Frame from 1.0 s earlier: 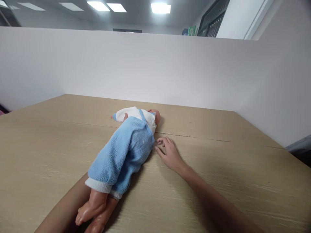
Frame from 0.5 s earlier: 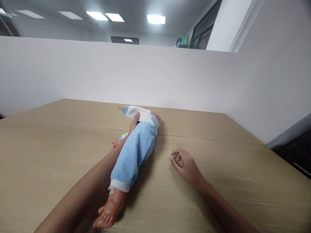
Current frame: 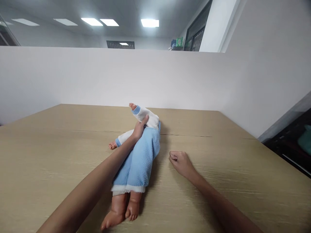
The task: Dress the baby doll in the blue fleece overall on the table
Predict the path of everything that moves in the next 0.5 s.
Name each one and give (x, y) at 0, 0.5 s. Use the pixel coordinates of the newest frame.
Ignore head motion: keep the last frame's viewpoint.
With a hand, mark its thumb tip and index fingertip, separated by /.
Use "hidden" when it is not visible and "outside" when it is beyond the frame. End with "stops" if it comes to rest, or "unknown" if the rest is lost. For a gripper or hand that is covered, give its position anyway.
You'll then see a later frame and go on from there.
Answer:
right hand: (171, 157)/(178, 161) (190, 136)/(178, 138)

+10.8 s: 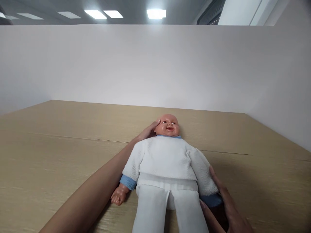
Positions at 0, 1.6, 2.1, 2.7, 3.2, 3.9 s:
left hand: (161, 120)/(170, 124) outside/(93, 223) unknown

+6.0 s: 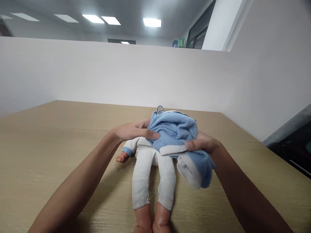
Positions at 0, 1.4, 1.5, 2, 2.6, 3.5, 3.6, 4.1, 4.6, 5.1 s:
blue fleece overall: (177, 139) outside outside (151, 219) (150, 203) (158, 202) (158, 203) (163, 200) (169, 200) (165, 190)
left hand: (159, 137)/(166, 136) (139, 225)/(142, 206) (139, 219)/(141, 206) (138, 210)/(138, 203) (131, 198)/(133, 183) (155, 187)/(157, 174) (159, 186)/(157, 178) (163, 195)/(166, 189) (154, 195)/(167, 185) (157, 195)/(170, 183)

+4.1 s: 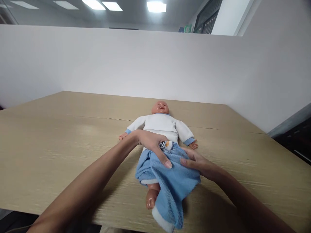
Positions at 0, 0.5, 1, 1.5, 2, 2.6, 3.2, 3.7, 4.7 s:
blue fleece overall: (168, 175) (173, 175) (170, 167) (172, 165) (176, 172) (172, 192) (170, 168) (164, 164) (162, 154)
left hand: (168, 169)/(170, 166) (160, 169)/(171, 163) (163, 169)/(174, 161) (173, 166)/(187, 163) (178, 169)/(178, 164) (170, 193)/(175, 163) (167, 173)/(170, 164) (151, 153)/(149, 151) unknown
right hand: (182, 164)/(170, 156) (185, 154)/(171, 154) (187, 154)/(179, 159) (201, 163)/(187, 162) (184, 169)/(186, 160) (186, 199)/(187, 182) (185, 178)/(184, 166) (182, 149)/(182, 152) (177, 136)/(178, 138)

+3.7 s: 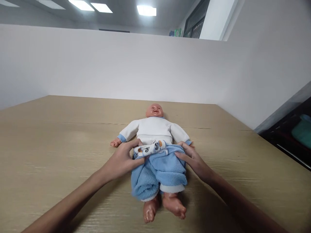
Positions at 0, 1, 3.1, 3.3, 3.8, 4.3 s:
blue fleece overall: (159, 168) (157, 158) (152, 160) (152, 161) (151, 157) (150, 156)
right hand: (176, 151)/(177, 154) (171, 138)/(172, 140) (171, 139)/(168, 140) (172, 142)/(167, 141) (171, 138)/(166, 131) (169, 137)/(164, 131)

